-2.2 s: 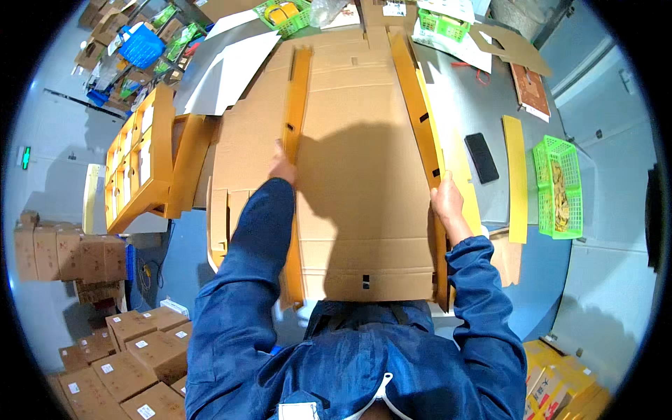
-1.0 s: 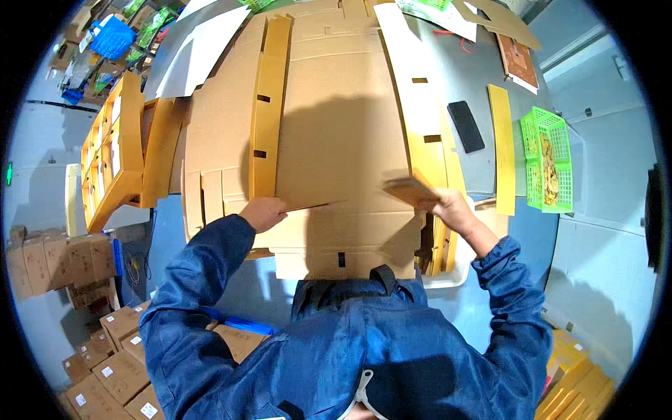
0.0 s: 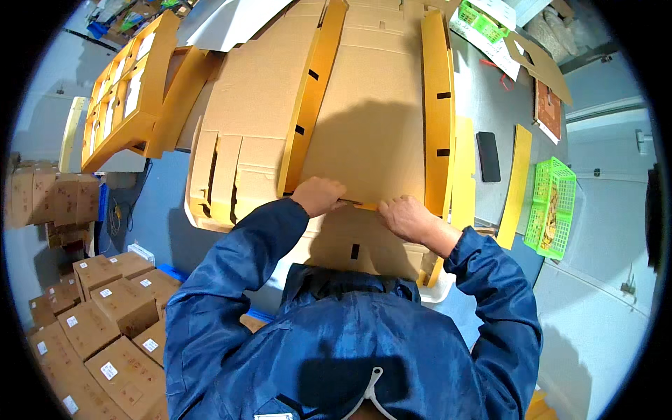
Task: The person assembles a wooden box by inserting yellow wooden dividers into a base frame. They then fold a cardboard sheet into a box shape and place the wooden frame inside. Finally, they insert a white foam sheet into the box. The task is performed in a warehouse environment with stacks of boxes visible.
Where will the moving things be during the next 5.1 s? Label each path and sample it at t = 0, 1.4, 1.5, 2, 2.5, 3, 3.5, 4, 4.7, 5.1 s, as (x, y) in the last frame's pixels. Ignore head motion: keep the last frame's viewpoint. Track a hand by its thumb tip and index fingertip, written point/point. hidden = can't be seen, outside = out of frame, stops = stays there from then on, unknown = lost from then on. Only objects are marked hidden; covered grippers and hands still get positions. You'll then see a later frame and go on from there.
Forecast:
yellow cardboard box tray: (370, 115) (371, 121) (373, 121) (374, 127) (362, 124) (362, 119) (364, 120) (362, 119) (379, 97) (367, 122)
left hand: (343, 204)/(336, 195) (373, 206)/(371, 198) (373, 204)/(372, 199) (372, 225)/(373, 222) (321, 198)/(321, 184) (315, 223)/(320, 200) (305, 214)/(311, 207) (302, 214)/(306, 212) (289, 224)/(289, 206) (231, 200)/(230, 185)
right hand: (389, 218)/(389, 212) (386, 223)/(381, 201) (383, 251)/(373, 228) (394, 259)/(395, 253) (396, 198)/(400, 198) (441, 227)/(437, 202) (433, 214)/(431, 209) (427, 212)/(425, 208) (330, 152)/(325, 120) (387, 189)/(373, 178)

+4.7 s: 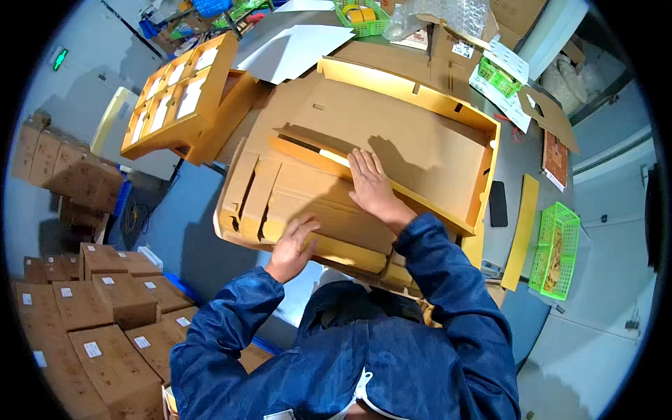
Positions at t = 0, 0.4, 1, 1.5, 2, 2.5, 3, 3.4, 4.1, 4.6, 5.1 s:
yellow cardboard box tray: (404, 142) (388, 161) (417, 164) (414, 162) (415, 160) (420, 161) (416, 161) (413, 180) (392, 158) (394, 168) (393, 172)
left hand: (315, 243)/(318, 226) (265, 214)/(266, 200) (333, 168)/(348, 166) (346, 221)/(346, 218) (360, 208)/(359, 201) (386, 233)/(387, 225) (396, 221)/(405, 220) (379, 264)/(384, 268) (331, 248)/(344, 221) (326, 244)/(332, 234) (323, 239)/(324, 240)
right hand: (358, 186)/(356, 157) (404, 225)/(393, 214) (417, 274)/(415, 272) (417, 241)/(421, 242) (416, 242)/(420, 241) (415, 241)/(417, 238) (384, 290)/(384, 264) (403, 275)/(405, 270) (441, 241)/(440, 225) (436, 259)/(436, 255) (435, 258)/(437, 258)

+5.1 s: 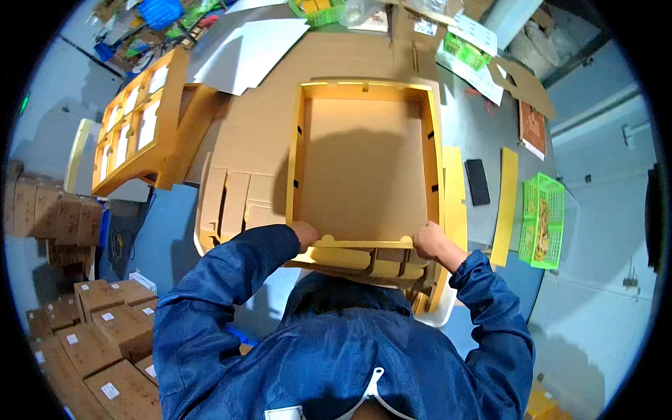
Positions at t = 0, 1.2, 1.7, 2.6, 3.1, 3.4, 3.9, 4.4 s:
yellow cardboard box tray: (365, 168) (371, 172) (370, 168) (374, 211) stops
white liner sheet: (250, 52) (235, 47) (235, 42) (428, 102) (427, 125) (494, 100) (428, 144) (465, 73)
left hand: (304, 242)/(306, 242) (243, 109)/(243, 106) (261, 70)/(264, 68) (318, 196)/(314, 173) (325, 165)/(332, 153) (334, 155)/(342, 131) (301, 133)/(315, 103) (310, 53)/(289, 46)
right hand: (420, 245)/(422, 244) (346, 231)/(341, 223) (348, 237)/(342, 229) (528, 160)/(531, 153) (526, 180)/(522, 161) unknown

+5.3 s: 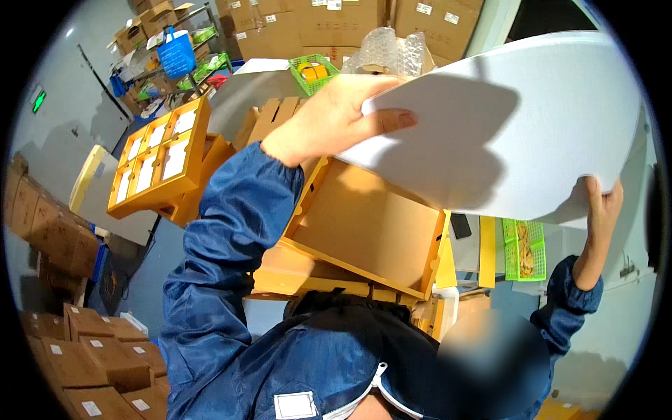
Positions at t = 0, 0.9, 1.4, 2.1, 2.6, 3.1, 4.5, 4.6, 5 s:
white liner sheet: (504, 142) (438, 112) (409, 91) (407, 159) (371, 177) (361, 209) (358, 239) (358, 240) (364, 242)
left hand: (409, 119)/(410, 85) (357, 131)/(357, 115) (323, 129)/(329, 118) (319, 172)/(316, 163) (297, 199)/(294, 192) (299, 174)/(291, 166) (316, 155)/(317, 158) (316, 155)/(317, 159) (337, 175)/(335, 164)
right hand: (586, 171)/(591, 160) (555, 156)/(552, 148) (541, 171)/(524, 152) (482, 212)/(478, 205) (450, 202)/(445, 203) (437, 208)/(455, 196) (435, 198)/(438, 197) (436, 199)/(439, 198) (429, 212)/(436, 200)

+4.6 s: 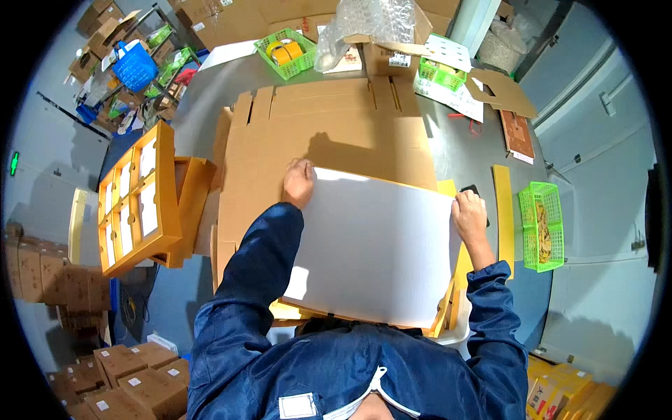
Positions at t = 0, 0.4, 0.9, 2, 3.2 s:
white liner sheet: (371, 247) (377, 246) (366, 250) (353, 240) (353, 240)
yellow divider strip: (505, 220) (505, 220) (505, 220) (504, 222) (441, 233)
left hand: (310, 164)/(311, 166) (338, 181)/(334, 167) (354, 211)/(349, 186) (323, 213)/(322, 194) (440, 270)/(440, 259)
right hand: (455, 201)/(459, 199) (448, 214)/(456, 200) (405, 240)/(421, 220) (488, 254)/(505, 249) (451, 280)/(464, 259)

